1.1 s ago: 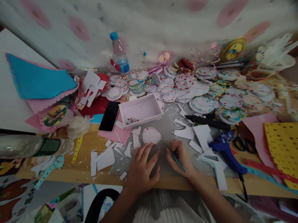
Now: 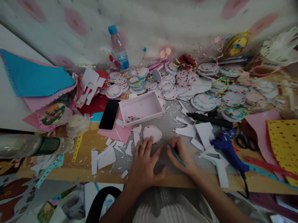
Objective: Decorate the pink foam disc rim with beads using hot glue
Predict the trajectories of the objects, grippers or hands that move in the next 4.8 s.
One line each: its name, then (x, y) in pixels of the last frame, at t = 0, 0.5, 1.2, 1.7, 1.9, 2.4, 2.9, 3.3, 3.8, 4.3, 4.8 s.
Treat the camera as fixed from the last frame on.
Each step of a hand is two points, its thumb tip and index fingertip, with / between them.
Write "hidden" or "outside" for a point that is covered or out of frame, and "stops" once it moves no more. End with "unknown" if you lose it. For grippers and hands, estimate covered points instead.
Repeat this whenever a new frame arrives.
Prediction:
teal tweezers: (176, 154) (176, 154) (176, 154) (175, 153) (177, 154) (183, 160) (183, 163) (181, 161) (180, 157) (194, 144) (153, 115)
right hand: (169, 147)/(173, 148) (169, 146)/(173, 148) (169, 146)/(173, 148) (169, 145)/(173, 147) (170, 147)/(174, 148) (175, 150)/(181, 155) (174, 153)/(179, 157) (174, 151)/(177, 153) (174, 148)/(176, 149) (179, 134)/(183, 130) (147, 118)/(149, 114)

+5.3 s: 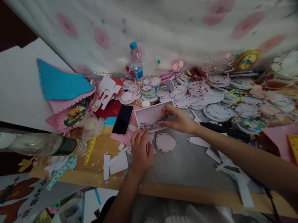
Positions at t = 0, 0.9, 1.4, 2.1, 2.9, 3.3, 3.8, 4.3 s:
teal tweezers: (164, 120) (161, 124) (161, 124) (221, 158) (215, 174) (210, 174) (182, 180) (164, 183)
tiny light blue bead: hidden hidden hidden (181, 147) (180, 163) (176, 165) (168, 158) (155, 156)
left hand: (148, 142)/(150, 131) (147, 142)/(150, 132) (147, 143)/(150, 132) (150, 145)/(152, 135) (173, 166)/(178, 171) (173, 166)/(177, 171) (175, 166)/(181, 181) (157, 158)/(163, 170)
right hand: (159, 123)/(163, 118) (158, 125)/(161, 123) (157, 124)/(162, 123) (203, 154)/(226, 156) (199, 169)/(216, 171) (197, 170)/(216, 175) (187, 188)/(186, 199) (186, 172)/(178, 165)

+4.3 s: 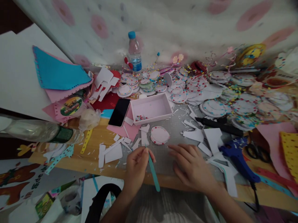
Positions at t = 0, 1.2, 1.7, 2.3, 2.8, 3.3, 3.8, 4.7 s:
teal tweezers: (153, 170) (154, 175) (160, 170) stops
blue hot glue gun: (237, 159) (234, 155) (250, 152) (195, 149) (191, 148) stops
tiny light blue bead: (146, 147) (153, 148) (162, 148) stops
left hand: (148, 148)/(153, 160) (155, 156)/(156, 166) (163, 156)/(161, 165) (159, 157)/(159, 166) stops
right hand: (175, 162)/(168, 156) (227, 156)/(241, 151) (248, 164)/(249, 160) (189, 155)/(191, 155) (187, 155)/(186, 151) (188, 156)/(185, 151) (188, 155)/(187, 154) (188, 156)/(188, 155)

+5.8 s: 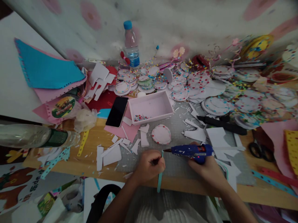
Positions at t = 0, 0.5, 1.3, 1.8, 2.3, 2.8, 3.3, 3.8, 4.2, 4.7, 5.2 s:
teal tweezers: (160, 174) (160, 174) (160, 174) (160, 174) (165, 177) (179, 177) (188, 169) (190, 163) (188, 162) stops
blue hot glue gun: (192, 151) (192, 151) (192, 152) (225, 152) (236, 157) (238, 153) stops
tiny light blue bead: (162, 151) (163, 150) (162, 151) (163, 151) (163, 149) (170, 148) (175, 146) (172, 140) stops
left hand: (161, 161)/(160, 170) (161, 161)/(160, 170) (161, 161)/(160, 170) (161, 161)/(160, 170) (164, 159)/(167, 169) (173, 156)/(170, 167) (170, 156)/(171, 161) (163, 167)/(168, 149) (164, 167)/(168, 148) stops
right hand: (190, 158)/(189, 155) (190, 157)/(189, 155) (190, 158)/(187, 154) (219, 159)/(224, 153) (224, 166)/(235, 164) (179, 163)/(178, 169) (179, 155)/(186, 166) (180, 150)/(187, 155) (180, 149)/(186, 155) stops

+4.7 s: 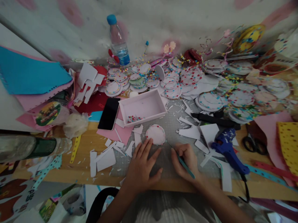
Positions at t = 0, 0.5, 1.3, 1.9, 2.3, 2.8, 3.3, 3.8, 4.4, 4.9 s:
teal tweezers: (183, 163) (182, 161) (184, 161) (183, 160) (185, 160) (188, 161) (202, 165) (191, 132) (171, 128) (171, 128)
left hand: (159, 168)/(161, 149) (159, 168)/(161, 149) (158, 167)/(160, 148) (158, 167)/(160, 148) (158, 167)/(160, 148) (158, 167)/(160, 148) (144, 160)/(148, 147) (132, 139)/(140, 135) (136, 140)/(146, 132) (136, 139)/(147, 129)
right hand: (174, 149)/(180, 156) (173, 149)/(179, 155) (174, 149)/(180, 155) (174, 148)/(180, 153) (174, 149)/(180, 153) (176, 150)/(184, 155) (188, 151)/(193, 154) (179, 131)/(175, 129) (168, 134)/(164, 131) (167, 135)/(165, 134)

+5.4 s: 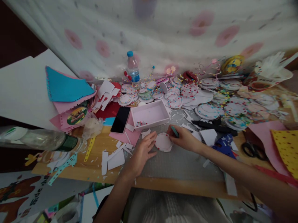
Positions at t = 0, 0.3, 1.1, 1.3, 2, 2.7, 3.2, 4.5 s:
teal tweezers: (174, 131) (184, 126) (195, 130) (188, 120) (156, 122) (157, 121) (164, 116) (196, 163)
left hand: (149, 138)/(156, 131) (145, 138)/(148, 132) (139, 137)/(140, 126) (146, 141)/(146, 127) (147, 147)/(147, 131) (146, 146)/(146, 130) (146, 139)/(146, 127) (161, 153)/(164, 157)
right hand: (171, 138)/(170, 137) (176, 131)/(177, 134) (198, 112)/(189, 127) (184, 114)/(181, 124) (153, 124)/(152, 124) (154, 123)/(153, 122) (158, 116)/(162, 113) (187, 157)/(194, 158)

